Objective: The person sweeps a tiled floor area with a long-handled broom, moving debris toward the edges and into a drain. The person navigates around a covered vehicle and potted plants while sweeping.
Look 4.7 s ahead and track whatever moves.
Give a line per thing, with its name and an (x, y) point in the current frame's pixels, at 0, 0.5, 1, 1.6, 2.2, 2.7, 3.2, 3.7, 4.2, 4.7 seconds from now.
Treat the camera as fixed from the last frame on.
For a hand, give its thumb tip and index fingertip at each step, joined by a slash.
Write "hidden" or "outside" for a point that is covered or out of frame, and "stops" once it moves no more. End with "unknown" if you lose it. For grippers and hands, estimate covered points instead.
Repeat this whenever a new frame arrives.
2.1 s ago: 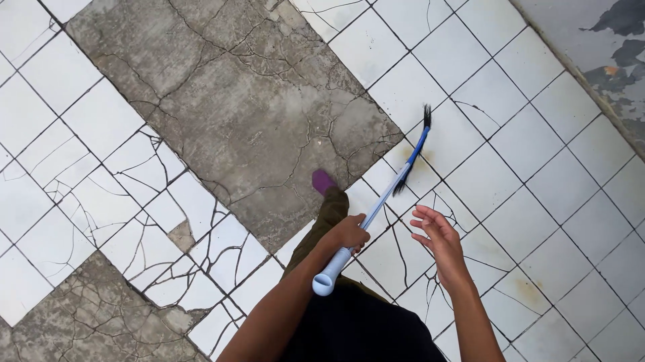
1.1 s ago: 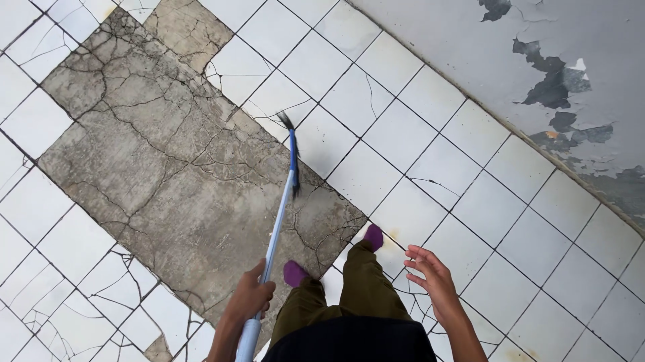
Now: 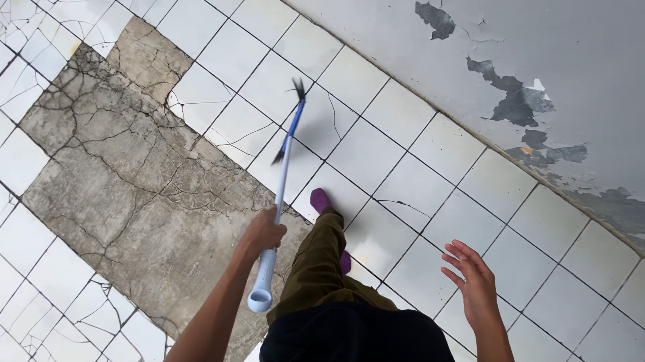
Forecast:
blue long-handled broom: (282, 181) (453, 176) (290, 37) (333, 56) (232, 47) (259, 103) outside (230, 68) outside (166, 29)
left hand: (279, 229)/(281, 220) (441, 199)/(439, 200) (288, 55)/(283, 52) (333, 79)/(328, 76) (268, 70)/(246, 78) (286, 98)/(283, 100) outside/(231, 8) (265, 59)/(270, 58) outside (194, 21)/(191, 23)
right hand: (463, 256)/(453, 244) (481, 140)/(474, 135) (462, 59)/(453, 59) outside outside outside outside outside outside outside

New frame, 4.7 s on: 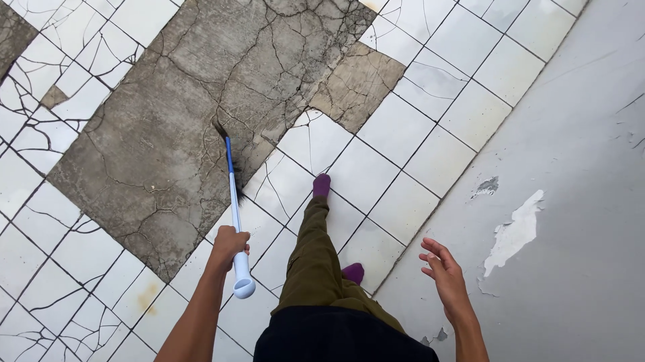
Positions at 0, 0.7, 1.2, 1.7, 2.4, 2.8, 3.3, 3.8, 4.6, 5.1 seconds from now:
blue long-handled broom: (236, 209) (389, 139) (362, 226) (439, 96) (391, 154) (438, 31) (446, 89) outside outside outside
left hand: (245, 239)/(239, 238) (360, 161)/(355, 166) (341, 227)/(340, 230) (420, 97)/(415, 101) (368, 156)/(367, 159) (418, 41)/(413, 41) (426, 80)/(421, 90) outside outside outside
right hand: (432, 256)/(423, 241) (431, 190)/(429, 184) (441, 234)/(441, 229) (438, 237)/(436, 233) (480, 158)/(476, 157) (502, 145)/(501, 145) (586, 40)/(581, 42) outside outside outside

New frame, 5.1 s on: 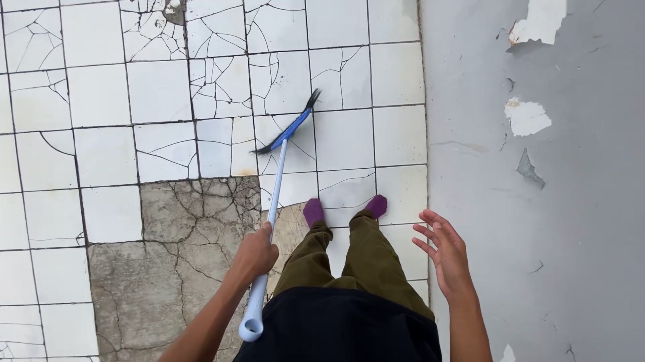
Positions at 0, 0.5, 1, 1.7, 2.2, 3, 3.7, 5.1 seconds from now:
blue long-handled broom: (275, 198) (445, 168) (338, 177) (405, 91) (273, 73) outside outside outside
left hand: (277, 245)/(272, 228) (454, 194)/(451, 194) (350, 196)/(332, 187) (410, 113)/(407, 111) (303, 97)/(296, 97) (428, 9)/(426, 10) outside outside
right hand: (436, 225)/(425, 212) (517, 149)/(499, 142) (518, 125)/(498, 119) (533, 38)/(514, 41) outside outside outside outside

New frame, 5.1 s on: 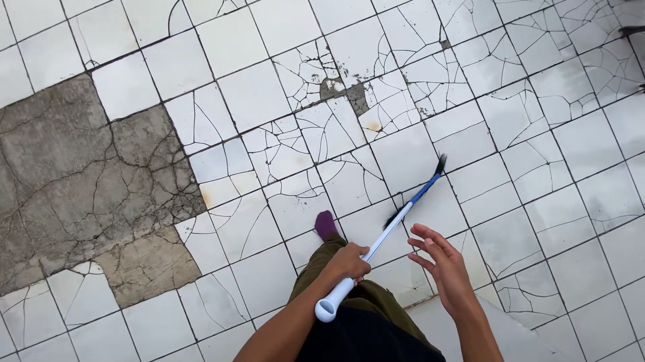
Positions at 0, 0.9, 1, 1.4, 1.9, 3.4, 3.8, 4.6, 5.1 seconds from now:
blue long-handled broom: (382, 237) (244, 181) (259, 220) (326, 180) (251, 28) (200, 83) (211, 9) outside outside
left hand: (366, 271)/(366, 248) (284, 203)/(267, 210) (296, 234)/(293, 239) (354, 167)/(355, 167) (273, 50)/(270, 53) (228, 70)/(232, 89) outside/(242, 10) outside outside
right hand: (426, 239)/(413, 227) (449, 13)/(426, 18) outside outside/(351, 3) outside outside outside outside outside

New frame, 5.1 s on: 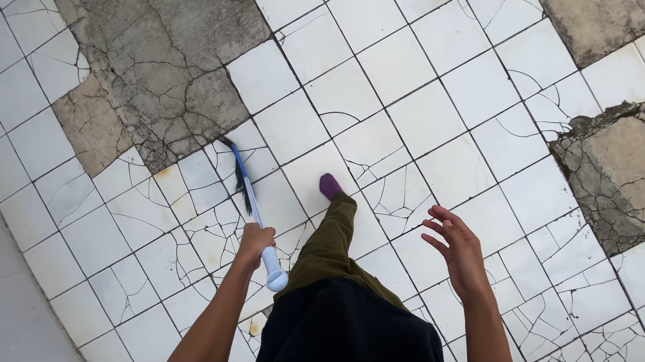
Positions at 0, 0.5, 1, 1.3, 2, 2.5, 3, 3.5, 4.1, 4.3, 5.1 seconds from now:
blue long-handled broom: (257, 215) (409, 98) (207, 123) (334, 38) outside outside outside outside outside outside outside
left hand: (269, 236)/(265, 234) (388, 133)/(396, 131) (220, 156)/(219, 159) (351, 63)/(346, 67) outside outside outside outside outside outside outside
right hand: (445, 221)/(431, 210) (466, 107)/(452, 102) (441, 49)/(426, 51) outside outside outside outside outside outside outside outside

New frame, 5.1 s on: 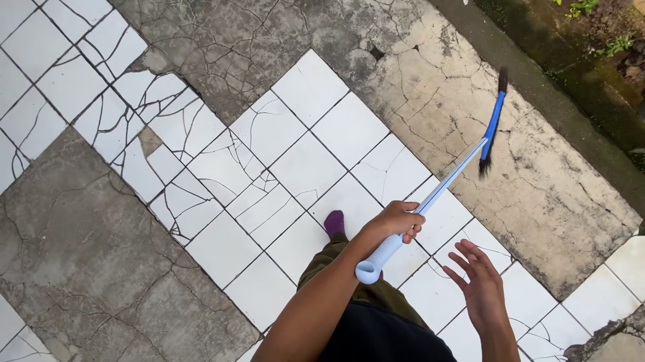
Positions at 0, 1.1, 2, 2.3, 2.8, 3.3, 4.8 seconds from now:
blue long-handled broom: (437, 191) (456, 84) (343, 33) outside outside outside outside
left hand: (419, 223)/(422, 221) (436, 113)/(430, 108) (348, 56)/(350, 57) outside outside outside outside
right hand: (470, 255)/(463, 243) (491, 119)/(478, 116) (549, 56)/(536, 56) (566, 28)/(555, 32) outside outside (596, 150)/(581, 155)

